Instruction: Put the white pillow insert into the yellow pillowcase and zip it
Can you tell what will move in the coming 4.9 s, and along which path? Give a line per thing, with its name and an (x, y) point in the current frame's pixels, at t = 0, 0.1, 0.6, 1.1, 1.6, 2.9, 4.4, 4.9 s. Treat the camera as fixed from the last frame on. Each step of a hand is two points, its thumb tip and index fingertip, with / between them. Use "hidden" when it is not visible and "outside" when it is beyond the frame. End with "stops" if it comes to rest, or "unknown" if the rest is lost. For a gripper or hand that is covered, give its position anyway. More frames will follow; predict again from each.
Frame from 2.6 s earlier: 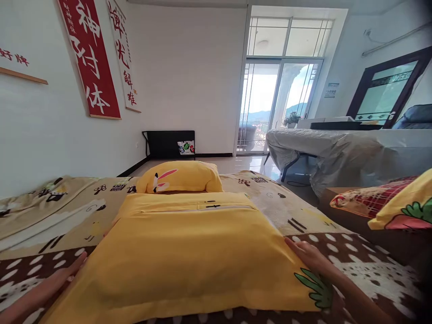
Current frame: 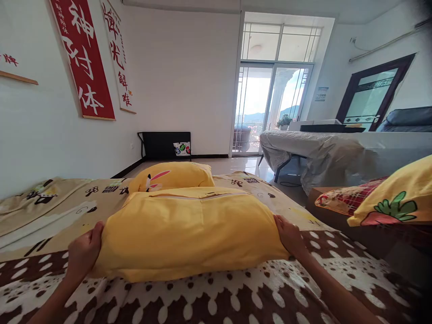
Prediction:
yellow pillowcase: (192, 234) (195, 246) (198, 253) (189, 242) (193, 224) (186, 231) (188, 237) (190, 237)

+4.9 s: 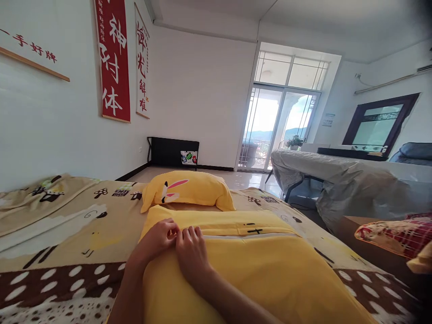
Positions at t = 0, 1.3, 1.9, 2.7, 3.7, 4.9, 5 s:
yellow pillowcase: (233, 267) (230, 268) (226, 272) (223, 267) (245, 248) (234, 248) (234, 249)
left hand: (178, 234)/(179, 238) (185, 228)/(187, 233) (189, 222)/(188, 230) (189, 222)/(186, 231) (203, 224)/(200, 229) (273, 223)/(268, 226) (273, 223)/(269, 227)
right hand: (181, 237)/(179, 238) (192, 237)/(187, 236) (205, 229)/(203, 232) (235, 227)/(234, 230) (278, 229)/(276, 235) (295, 232)/(293, 237) (298, 233)/(296, 238)

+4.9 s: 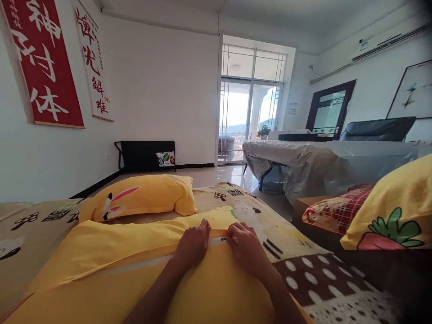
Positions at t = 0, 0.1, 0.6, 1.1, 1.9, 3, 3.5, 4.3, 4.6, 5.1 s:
yellow pillowcase: (155, 274) (157, 276) (158, 275) (161, 270) (159, 276) (164, 281) (164, 280) (166, 278) stops
left hand: (209, 228)/(208, 233) (209, 228)/(208, 233) (218, 239)/(218, 239) (225, 230)/(226, 235) (232, 236)/(229, 245) (235, 240)/(232, 247) (238, 247)/(241, 246) stops
right hand: (231, 235)/(229, 241) (234, 236)/(232, 241) (234, 239)/(231, 244) (230, 238)/(226, 241) (241, 242)/(243, 248) (244, 242)/(244, 253) (247, 241)/(245, 249) (248, 243)/(245, 252) (248, 244)/(245, 252) (251, 243)/(252, 250)

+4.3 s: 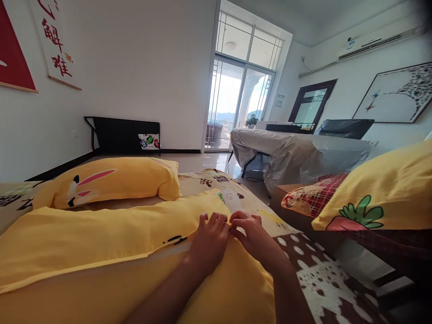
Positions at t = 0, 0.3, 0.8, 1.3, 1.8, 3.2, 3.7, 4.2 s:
yellow pillowcase: (145, 265) (147, 263) (146, 264) (147, 263) (146, 260) (140, 266) (131, 267) (136, 281)
right hand: (233, 228)/(230, 236) (233, 229)/(230, 236) (235, 227)/(236, 234) (238, 236)/(230, 231) (228, 226)/(232, 230) (222, 221)/(222, 219) (233, 221)/(228, 231) (207, 203)/(208, 196)

